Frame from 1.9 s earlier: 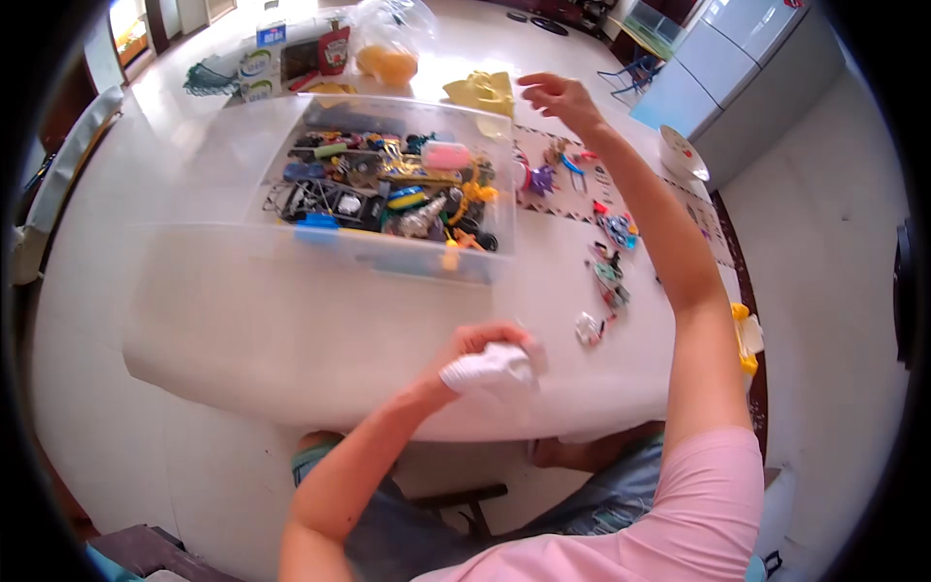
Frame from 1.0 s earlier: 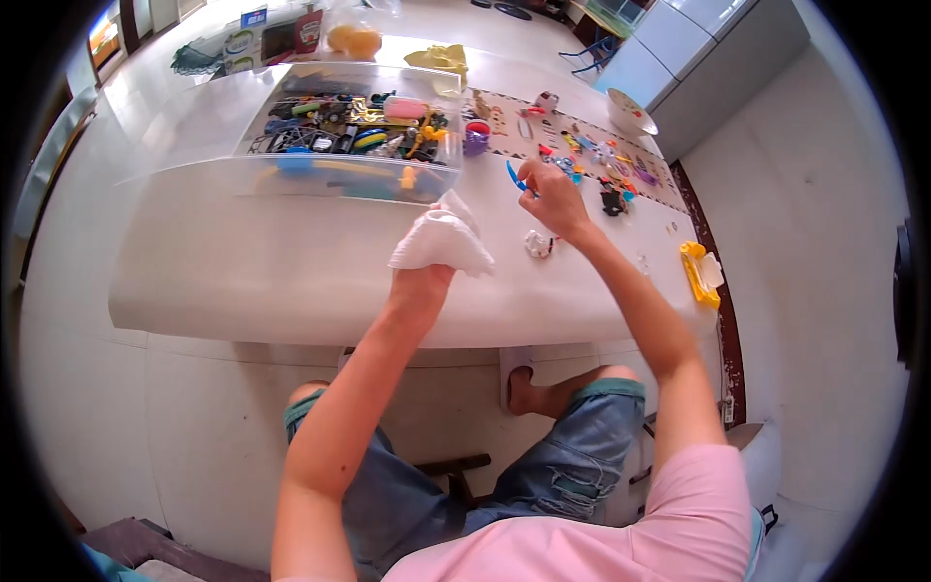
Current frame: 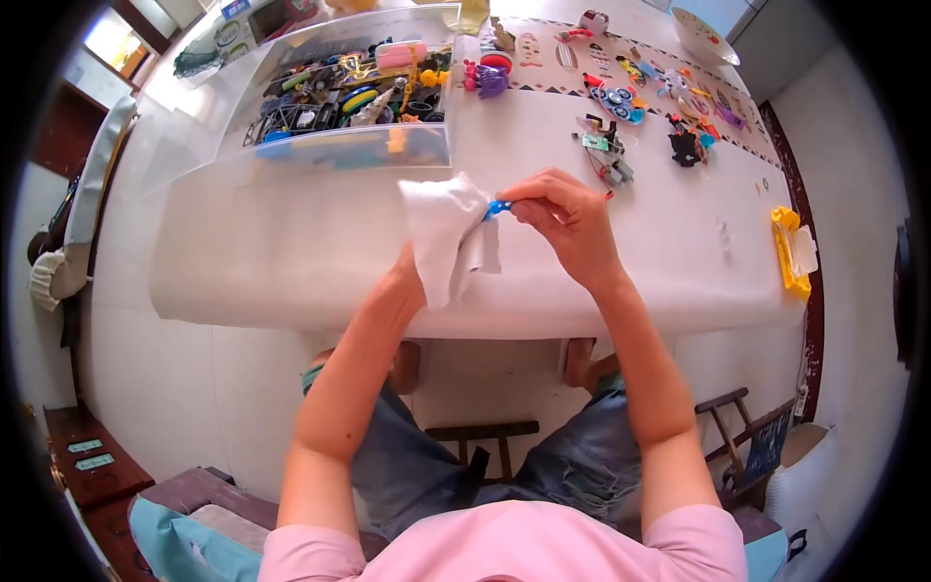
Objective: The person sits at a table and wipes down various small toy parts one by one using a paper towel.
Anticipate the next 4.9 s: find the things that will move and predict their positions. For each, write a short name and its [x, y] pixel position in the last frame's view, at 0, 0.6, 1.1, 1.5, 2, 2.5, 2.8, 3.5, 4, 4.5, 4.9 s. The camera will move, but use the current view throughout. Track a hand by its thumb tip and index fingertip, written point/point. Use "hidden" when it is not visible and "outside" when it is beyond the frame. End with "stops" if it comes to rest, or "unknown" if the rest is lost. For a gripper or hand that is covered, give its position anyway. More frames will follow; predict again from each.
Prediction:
white paper towel: [448, 233] [446, 243] [450, 240] [467, 234] [478, 235] [448, 225] [442, 231] [459, 233] [481, 240] [498, 237] [453, 240]
blue curved plastic strip: [496, 208] [492, 218] [495, 202] [493, 186] [505, 179] [473, 209] [489, 204] [488, 205] [500, 183] [499, 191] [487, 206]
left hand: [475, 209]/[484, 212] [471, 225]/[476, 213] [471, 223]/[481, 220] [474, 205]/[480, 210] [466, 208]/[471, 226] [450, 194]/[465, 204] [459, 204]/[472, 211] [469, 207]/[483, 214] [485, 216]/[488, 223] [484, 213]/[472, 213] [466, 206]/[495, 223]
right hand: [515, 208]/[507, 196] [504, 216]/[493, 202] [518, 188]/[506, 181] [517, 183]/[510, 172] [524, 180]/[510, 174] [494, 208]/[496, 194] [492, 208]/[487, 191] [497, 202]/[489, 189] [515, 183]/[514, 170] [516, 179]/[521, 177] [509, 192]/[503, 186]

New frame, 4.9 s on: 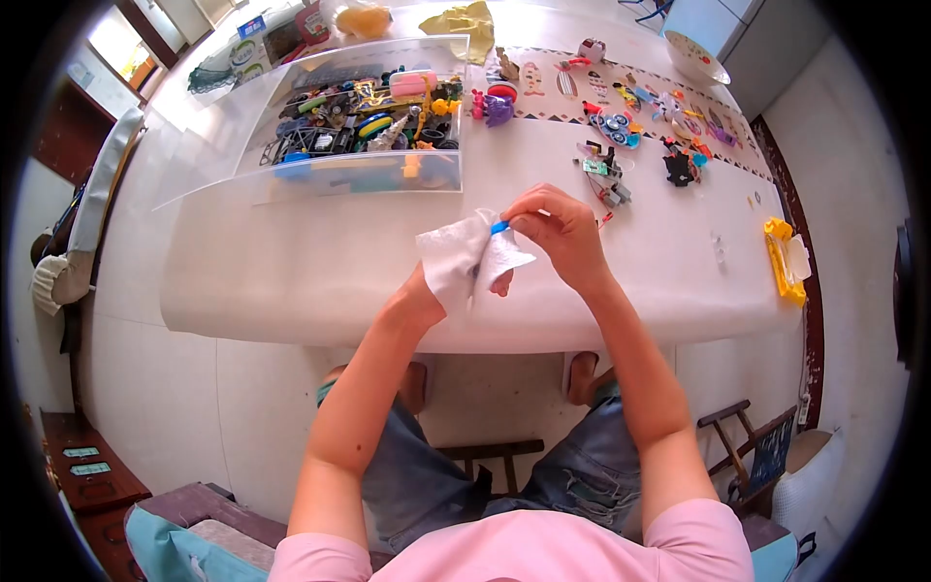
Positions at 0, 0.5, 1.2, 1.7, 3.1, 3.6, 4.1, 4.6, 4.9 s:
white paper towel: [468, 258] [466, 254] [470, 231] [467, 226] [456, 248] [494, 238] stops
blue curved plastic strip: [499, 227] [494, 235] [474, 199] [483, 186] hidden hidden hidden hidden hidden
blue and silver fidget spinner: [615, 127] [615, 127] [615, 127] [615, 127] [615, 127] [615, 127] [615, 127] [600, 123] [539, 141]
teal and orange toy: [695, 157] [695, 157] [695, 157] [695, 157] [695, 157] [697, 151] [611, 183] stops
left hand: [481, 226]/[506, 242] [482, 226]/[495, 236] [478, 205]/[493, 192] [480, 226]/[491, 207] [463, 249]/[479, 247] [498, 239]/[506, 236] [500, 244]/[504, 244] [498, 246]/[502, 241] [497, 241]/[503, 237]
right hand: [519, 214]/[514, 208] [508, 227]/[502, 222] [519, 216]/[522, 207] [518, 210]/[521, 201] [745, 208]/[751, 202] [703, 162]/[704, 151] [696, 94]/[707, 90] [619, 110]/[620, 102] [656, 156]/[653, 129]

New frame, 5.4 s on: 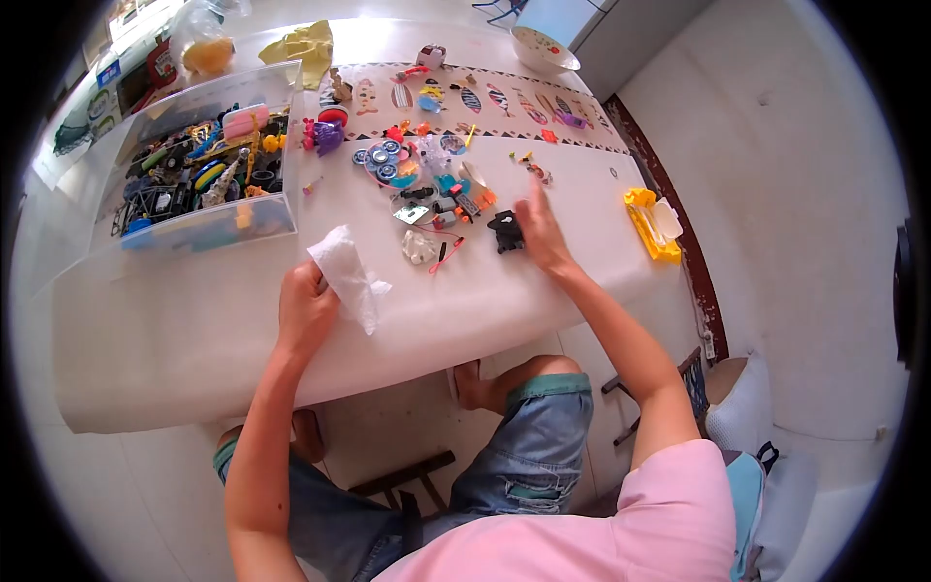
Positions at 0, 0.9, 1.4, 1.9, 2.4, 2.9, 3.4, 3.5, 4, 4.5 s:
white paper towel: [348, 275] [351, 272] [352, 269] [353, 270] [348, 268] [353, 266] [354, 266] [356, 267] [362, 250] [362, 270]
black plastic toy part: [506, 230] [483, 241] stops
white and dark red toy robot: [431, 57] [431, 57] [431, 57] [431, 57] [431, 57] [431, 58] [408, 96] [404, 117] [403, 124] [402, 135]
pinkish red toy stick: [412, 71] [412, 71] [396, 77] [364, 110] hidden hidden hidden hidden hidden hidden
brown toy figure: [337, 87] [337, 87] [337, 87] [337, 87] [321, 100] [457, 147] stops
left hand: [343, 274]/[350, 277] [343, 280]/[347, 267] [342, 277]/[345, 269] [342, 275]/[339, 275] [339, 269]/[338, 263] [343, 274]/[344, 267] [344, 272]/[342, 268] [344, 272]/[341, 269] [349, 262]/[352, 256] [369, 271]/[376, 247]
right hand: [523, 203]/[542, 176] [425, 86]/[428, 86] [390, 62]/[400, 62] [364, 121]/[368, 107] [307, 153]/[308, 135] [426, 70]/[439, 50] [410, 89]/[413, 83] [394, 112]/[396, 106] [353, 181]/[350, 175] [410, 262]/[394, 233]

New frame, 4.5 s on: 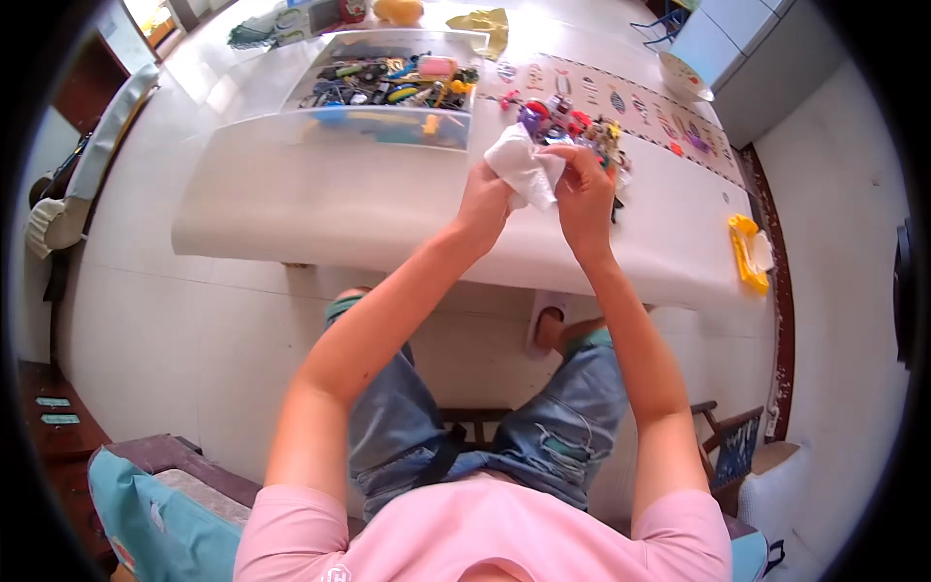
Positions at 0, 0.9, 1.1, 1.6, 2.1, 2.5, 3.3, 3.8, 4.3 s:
white paper towel: [522, 166] [494, 155] [494, 153] [493, 153] [500, 164] [502, 166] [497, 166] [496, 173] [506, 167]
left hand: [527, 167]/[535, 155] [497, 152]/[499, 146] [496, 150]/[498, 142] [494, 144]/[502, 135] [499, 154]/[508, 150] [496, 154]/[507, 156] [499, 158]/[511, 151] [498, 158]/[510, 156] [516, 156]/[528, 163]
right hand: [555, 171]/[550, 147] [527, 165]/[538, 155] [521, 164]/[527, 155] [527, 157]/[537, 146] [537, 154]/[542, 141] [541, 152]/[541, 146] stops

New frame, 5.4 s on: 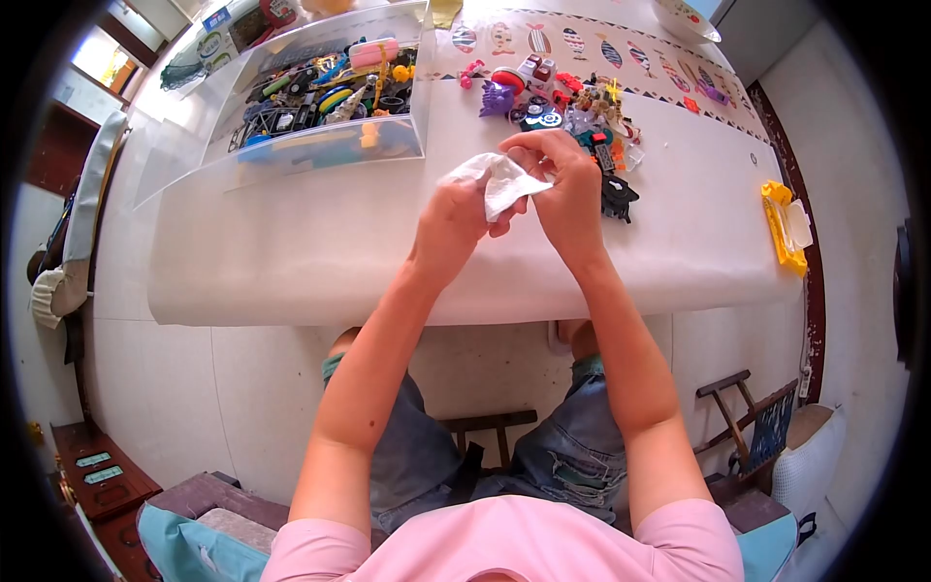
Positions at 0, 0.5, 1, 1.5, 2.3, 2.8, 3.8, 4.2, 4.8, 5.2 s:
white paper towel: [498, 182] [493, 180] [461, 173] [464, 191] [478, 192] [491, 200] [481, 202] [459, 214] [465, 223] [462, 227]
left hand: [488, 188]/[514, 171] [471, 168]/[494, 175] [487, 170]/[494, 167] [471, 171]/[485, 165] [482, 167]/[499, 175] [484, 171]/[504, 179] [480, 170]/[500, 185] [464, 165]/[477, 168] [458, 157]/[486, 180] [447, 158]/[484, 181]
right hand: [514, 157]/[512, 147] [512, 172]/[499, 152] [503, 164]/[495, 155] [495, 168]/[497, 158] [496, 161]/[506, 158] [504, 151]/[520, 160] [501, 165]/[508, 158] [495, 167]/[493, 160] [497, 168]/[495, 159] [503, 155]/[500, 162]

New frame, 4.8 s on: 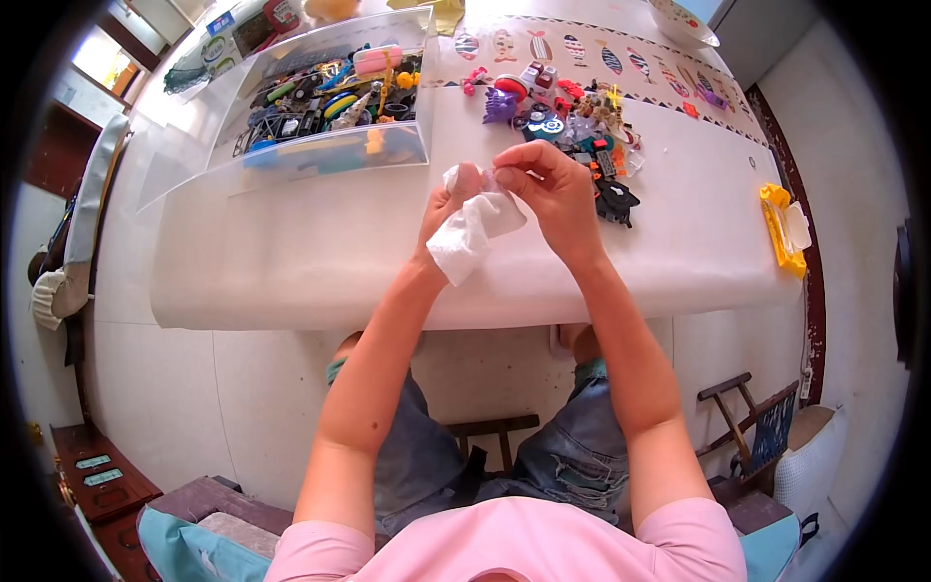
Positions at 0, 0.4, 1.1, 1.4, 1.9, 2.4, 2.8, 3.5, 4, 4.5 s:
white paper towel: [470, 228] [468, 232] [457, 159] [465, 172] [455, 181] [483, 215] [482, 242] [485, 252] [493, 255] [497, 259]
tiny purple toy bottle with yellow band: [490, 178] [489, 177] [500, 158] [501, 165] [503, 176] [506, 189] [504, 219] [513, 232] [523, 240] [527, 239]
left hand: [463, 164]/[491, 186] [453, 164]/[488, 187] [459, 182]/[467, 151] [477, 187]/[481, 155] [469, 182]/[471, 158] [487, 205]/[492, 172] [492, 230]/[498, 193] [506, 251]/[504, 215] [517, 263]/[518, 223] [518, 257]/[522, 227]
right hand: [501, 174]/[499, 165] [507, 162]/[505, 168] [517, 153]/[517, 151] [508, 164]/[509, 158] [495, 180]/[495, 162] [522, 168]/[506, 162] [526, 189]/[512, 186] [521, 195]/[525, 201] [514, 199]/[530, 206] [513, 200]/[534, 209]

